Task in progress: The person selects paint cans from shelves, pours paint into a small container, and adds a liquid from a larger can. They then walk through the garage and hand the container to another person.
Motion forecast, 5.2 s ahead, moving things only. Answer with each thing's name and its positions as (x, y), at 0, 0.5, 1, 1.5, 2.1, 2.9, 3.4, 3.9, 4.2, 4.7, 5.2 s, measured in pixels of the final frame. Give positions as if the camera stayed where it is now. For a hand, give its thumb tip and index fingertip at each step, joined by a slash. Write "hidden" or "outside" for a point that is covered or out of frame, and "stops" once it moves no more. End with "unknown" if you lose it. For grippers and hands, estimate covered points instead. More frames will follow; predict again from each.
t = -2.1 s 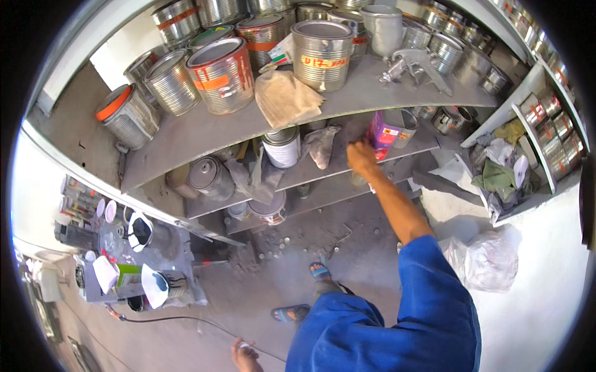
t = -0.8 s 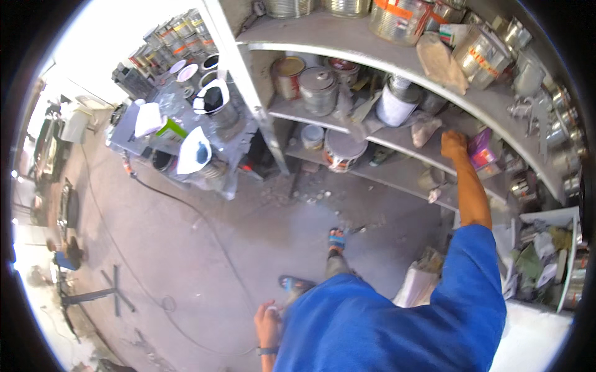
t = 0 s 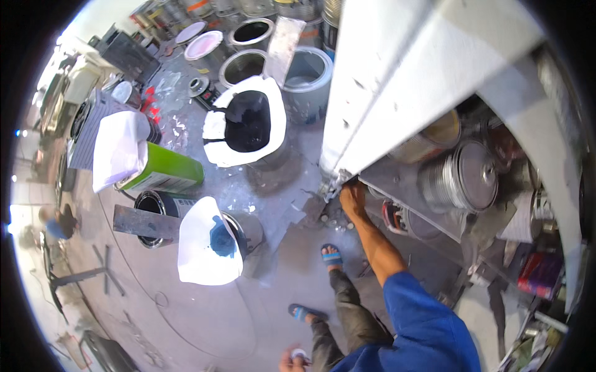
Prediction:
small white cap used as a cup: hidden (357, 245) (278, 319) (122, 298) (127, 257) (80, 211) (67, 199) (72, 212) (76, 220) stops
small whitish cap: (299, 356) (307, 265) (307, 165) (307, 165) hidden hidden hidden hidden hidden hidden hidden
round can of black paint: (160, 216) (160, 216) (160, 216) (160, 216) (154, 226) (54, 211) (31, 197) (36, 215) (40, 221) (39, 225) (39, 226)
left hand: (301, 349)/(301, 342) (311, 268)/(303, 248) (287, 334)/(268, 316) (125, 295)/(116, 290) (128, 265)/(128, 254) (84, 221)/(75, 194) (74, 211)/(61, 180) (78, 223)/(67, 193) (83, 232)/(70, 200) (82, 235)/(68, 202) (84, 237)/(69, 204)
right hand: (339, 186)/(341, 178) (374, 239)/(349, 231) (288, 307)/(276, 302) (184, 272)/(205, 244) (166, 249)/(192, 210) (82, 237)/(72, 197) (57, 220)/(33, 169) (59, 245)/(44, 182) (61, 250)/(48, 189) (62, 254)/(46, 192) (60, 255)/(47, 194)

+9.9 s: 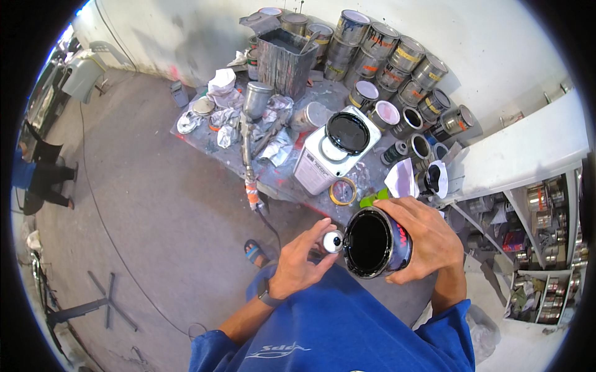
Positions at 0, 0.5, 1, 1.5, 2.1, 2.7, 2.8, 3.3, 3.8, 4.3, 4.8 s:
small white cap used as a cup: (333, 242) (332, 238) (331, 236) (342, 245) (276, 208) (257, 209) (251, 208) (223, 201) (236, 195) (245, 202) (210, 218)
round can of black paint: (375, 243) (372, 238) (375, 232) (392, 230) (408, 241) (392, 225) stops
left hand: (334, 254)/(328, 216) (333, 250)/(326, 213) (331, 248)/(330, 214) (335, 255)/(345, 226) (280, 223)/(259, 189) (263, 220)/(238, 194) (257, 218)/(230, 193) (231, 209)/(206, 180) (245, 205)/(213, 175) (255, 207)/(217, 188) (220, 225)/(187, 208)
right hand: (392, 271)/(381, 204) (389, 267)/(378, 199) (386, 265)/(383, 198) (391, 268)/(405, 201) (389, 252)/(423, 235) (374, 229)/(409, 233) (372, 230)/(406, 233) (370, 227)/(401, 238) (345, 225)/(370, 196) (345, 108)/(329, 108) (329, 117)/(333, 120)

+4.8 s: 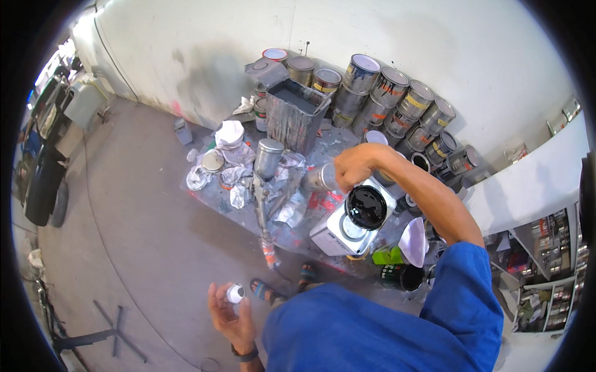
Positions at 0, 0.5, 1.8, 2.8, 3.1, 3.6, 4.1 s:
small white cap used as a cup: (236, 293) (239, 283) (285, 257) (276, 259) (280, 261) (275, 273) (262, 273)
round paint can lid with black underside: (366, 206) (369, 207) (420, 278) (411, 274) stops
large rectangular Nippon Paint tin: (349, 226) (349, 226) (349, 226) (349, 226) (349, 226) (349, 226) (331, 222)
left hand: (246, 299)/(212, 283) (248, 289)/(216, 270) (288, 265)/(270, 230) (282, 268)/(258, 235) (284, 272)/(259, 238) (283, 283)/(249, 255) (271, 283)/(240, 259)
right hand: (346, 189)/(349, 189) (356, 187)/(356, 187) (416, 291)/(420, 289) (402, 284)/(407, 279) (397, 285)/(403, 274) (389, 215)/(354, 183) (360, 232)/(338, 191)

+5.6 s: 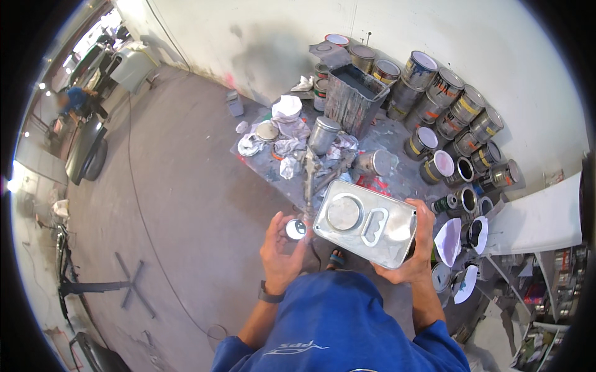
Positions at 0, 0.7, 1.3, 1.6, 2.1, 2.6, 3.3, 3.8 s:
small white cap used as a cup: (296, 229) (301, 229) (321, 227) (327, 224) stops
large rectangular Nippon Paint tin: (365, 224) (377, 211) (392, 216) stops
left hand: (304, 238)/(281, 212) (310, 237)/(287, 211) (326, 235)/(308, 207) (332, 233)/(314, 206) (335, 233)/(314, 204) stops
right hand: (377, 255)/(417, 206) (376, 245)/(375, 212) (391, 249)/(385, 212) (392, 249)/(386, 213) (391, 250)/(384, 214) (391, 250)/(380, 213) (392, 248)/(374, 213) (390, 247)/(373, 213)

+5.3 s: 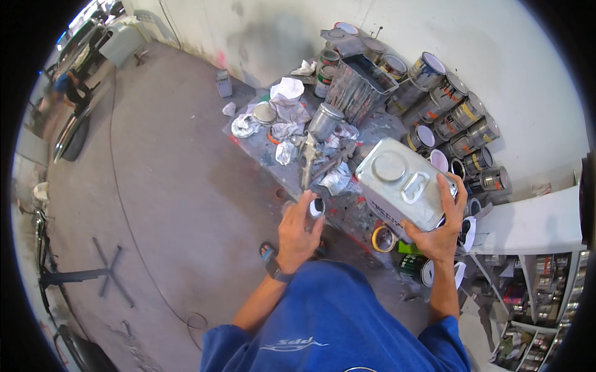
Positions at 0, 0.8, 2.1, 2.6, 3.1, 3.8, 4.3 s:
small white cap used as a cup: (317, 206) (330, 215) (160, 244) (139, 179) (151, 91) (195, 66) (195, 64)
large rectangular Nippon Paint tin: (405, 189) (390, 196) stops
left hand: (320, 218)/(308, 189) (335, 226)/(317, 197) (169, 252)/(149, 229) (143, 187)/(128, 167) (154, 95)/(143, 86) (195, 72)/(189, 58) (195, 71)/(189, 58)
right hand: (410, 222)/(439, 176) (387, 221)/(423, 199) (301, 261)/(303, 256) (275, 252)/(277, 249) (200, 132)/(199, 129) (223, 142)/(228, 143) (211, 146)/(227, 146)

